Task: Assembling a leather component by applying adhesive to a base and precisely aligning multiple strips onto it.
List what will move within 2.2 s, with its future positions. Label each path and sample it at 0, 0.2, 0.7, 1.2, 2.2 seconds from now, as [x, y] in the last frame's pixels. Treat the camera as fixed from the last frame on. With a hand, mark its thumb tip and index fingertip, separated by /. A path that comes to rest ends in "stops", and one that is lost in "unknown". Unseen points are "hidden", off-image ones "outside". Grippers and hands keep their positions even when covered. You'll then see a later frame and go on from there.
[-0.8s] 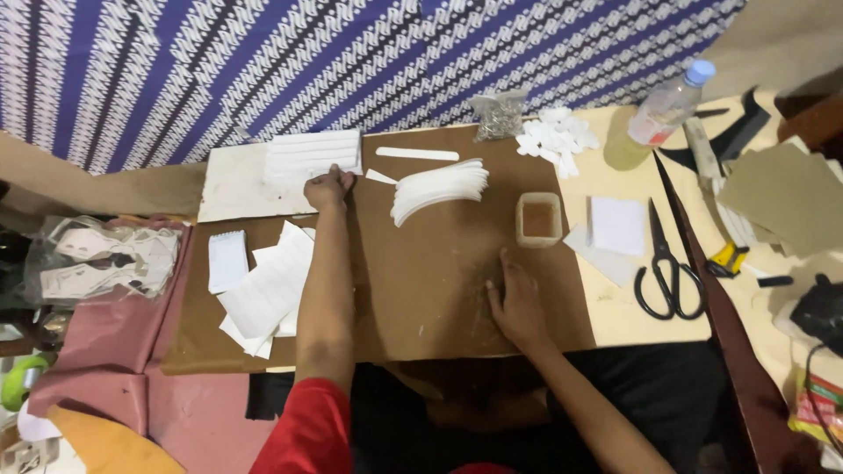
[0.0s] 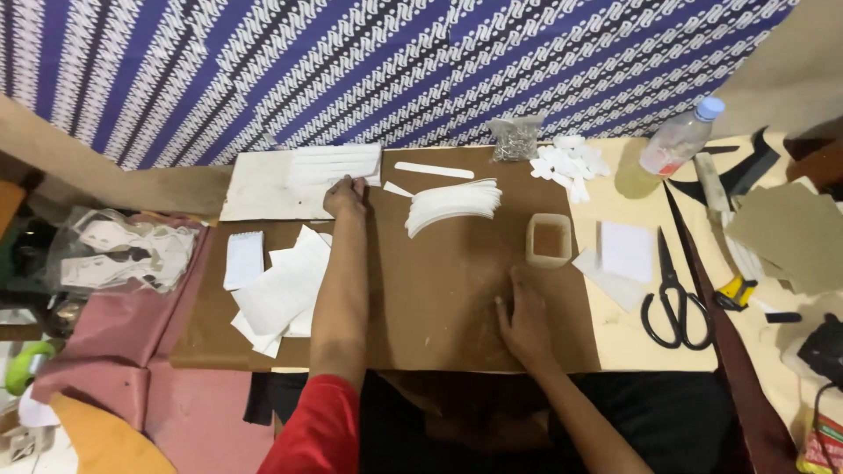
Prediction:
left hand: [344, 178]/[341, 180] [340, 182]/[339, 183] [538, 269]/[512, 231] [558, 275]/[537, 220] [558, 267]/[539, 224]
right hand: [499, 299]/[513, 273] [501, 297]/[515, 269] [597, 270]/[601, 247] [569, 273]/[580, 237] [597, 314]/[608, 281]

